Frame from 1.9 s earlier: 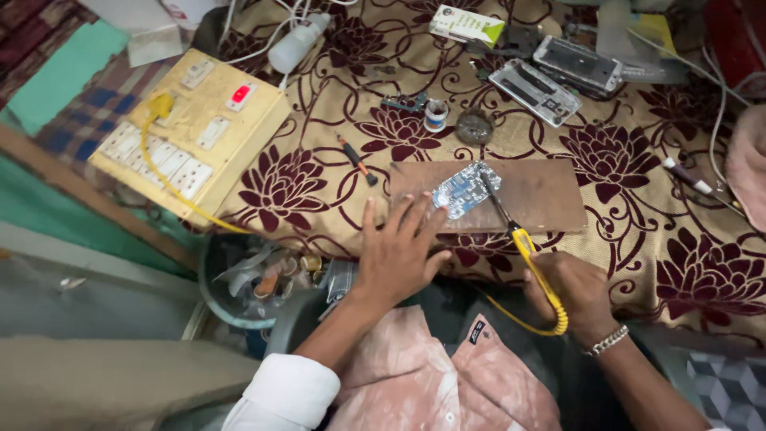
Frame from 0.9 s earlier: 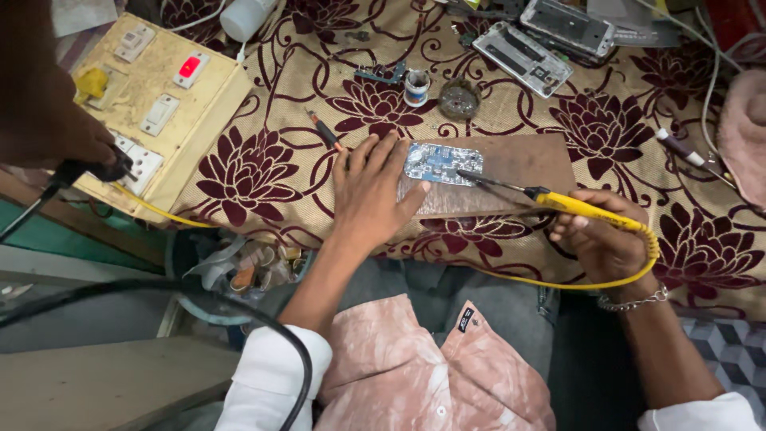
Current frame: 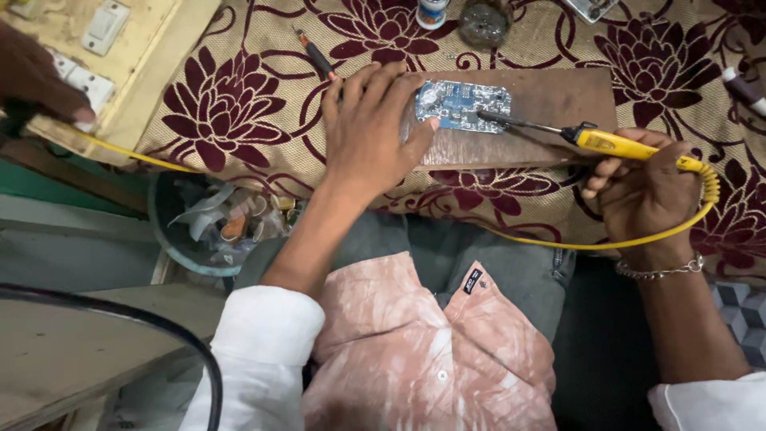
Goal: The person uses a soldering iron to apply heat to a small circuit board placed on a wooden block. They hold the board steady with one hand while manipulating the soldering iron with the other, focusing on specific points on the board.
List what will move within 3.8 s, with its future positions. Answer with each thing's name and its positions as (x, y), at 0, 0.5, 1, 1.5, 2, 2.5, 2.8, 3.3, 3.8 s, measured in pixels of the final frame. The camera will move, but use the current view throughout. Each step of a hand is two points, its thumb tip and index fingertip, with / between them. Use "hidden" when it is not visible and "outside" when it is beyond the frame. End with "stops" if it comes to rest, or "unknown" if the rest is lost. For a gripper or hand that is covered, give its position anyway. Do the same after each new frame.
left hand: (432, 128)/(417, 77) (433, 126)/(417, 76) (281, 100)/(273, 94) (226, 139)/(217, 134) (448, 155)/(429, 72) (465, 125)/(436, 61) (315, 57)/outside (170, 38)/(56, 1) (248, 45)/(166, 13)
right hand: (684, 148)/(629, 149) (683, 143)/(630, 148) (686, 136)/(629, 143) (691, 139)/(634, 145) (680, 138)/(626, 144) (675, 144)/(617, 146) (669, 143)/(616, 144) (674, 130)/(613, 135) unknown

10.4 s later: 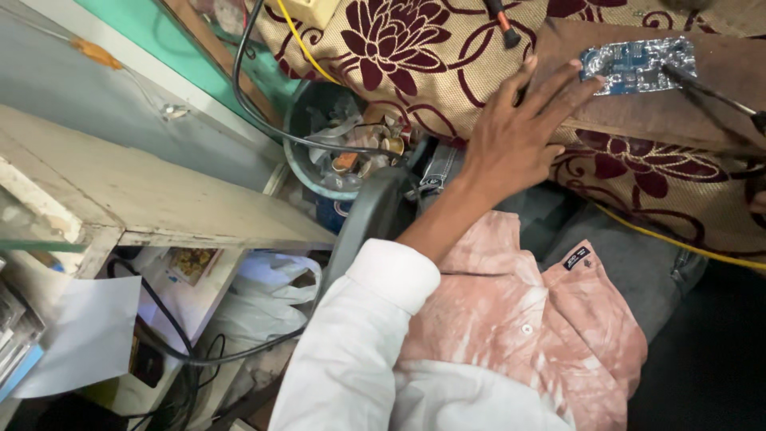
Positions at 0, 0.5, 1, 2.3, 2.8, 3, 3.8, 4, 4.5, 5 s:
yellow soldering iron: hidden hidden hidden (762, 160) (758, 151) (751, 151) (747, 154) (739, 149) (724, 149) (738, 145)
small blue circuit board: (638, 66) (640, 67) (633, 69) (608, 86) (606, 83) (604, 83) stops
left hand: (563, 143)/(602, 75) (545, 135)/(604, 71) (546, 137)/(609, 87) (526, 151)/(557, 101) (528, 151)/(559, 101) (527, 154)/(555, 101) (529, 155)/(563, 103) (529, 154)/(562, 105) (525, 150)/(563, 103) (523, 150)/(562, 105)

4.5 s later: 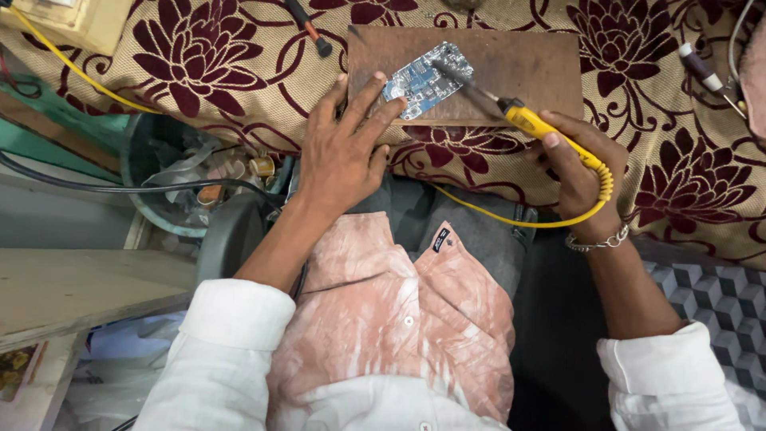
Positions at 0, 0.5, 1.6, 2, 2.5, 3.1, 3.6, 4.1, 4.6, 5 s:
yellow soldering iron: (528, 121) (535, 117) (540, 120) (539, 120) (539, 121) (553, 118) (545, 111) (541, 111) (538, 111) (525, 118)
right hand: (550, 136)/(543, 116) (558, 133)/(548, 112) (561, 136)/(551, 115) (557, 142)/(550, 119) (567, 141)/(554, 121) (585, 130)/(567, 110) (577, 122)/(561, 105) (563, 127)/(553, 104) (558, 132)/(552, 109) (547, 134)/(539, 112)

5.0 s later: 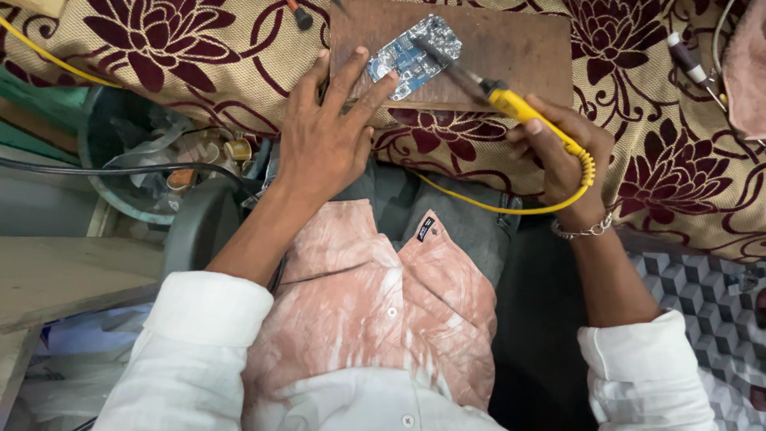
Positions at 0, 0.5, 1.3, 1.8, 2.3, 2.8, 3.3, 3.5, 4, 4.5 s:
yellow soldering iron: (512, 105) (511, 99) (510, 100) (500, 104) (507, 97) (550, 106) (546, 108) (565, 104) (577, 116) (580, 120)
small blue circuit board: (414, 57) (414, 57) (413, 58) (412, 56) (411, 57) (409, 70) (414, 68) (415, 67) (417, 76) (417, 73)
right hand: (534, 122)/(526, 100) (530, 118)/(527, 94) (526, 122)/(525, 97) (515, 126)/(516, 101) (523, 119)/(524, 94) (592, 114)/(572, 104) (587, 117)/(565, 102) (601, 110)/(581, 97) (624, 110)/(608, 113) (627, 113)/(611, 116)

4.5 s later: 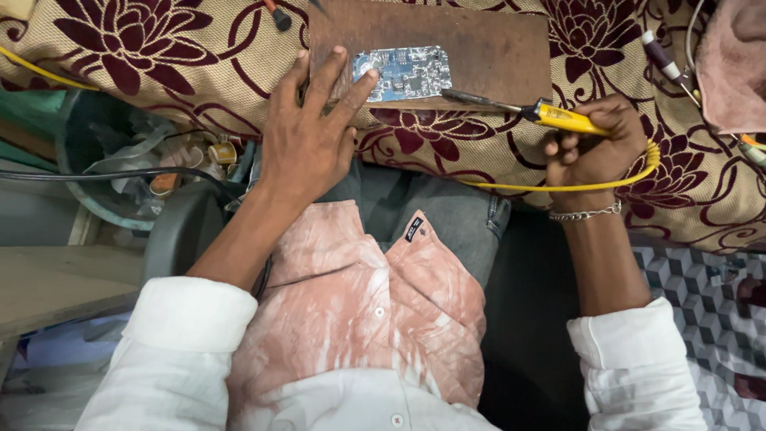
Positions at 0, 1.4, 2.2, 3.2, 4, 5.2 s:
yellow soldering iron: (563, 117) (565, 121) (560, 119) (544, 117) (559, 113) (563, 118)
right hand: (608, 110)/(593, 113) (609, 112)/(594, 119) (604, 112)/(591, 114) (588, 110)/(573, 114) (602, 107)/(590, 111) (610, 110)/(598, 116)

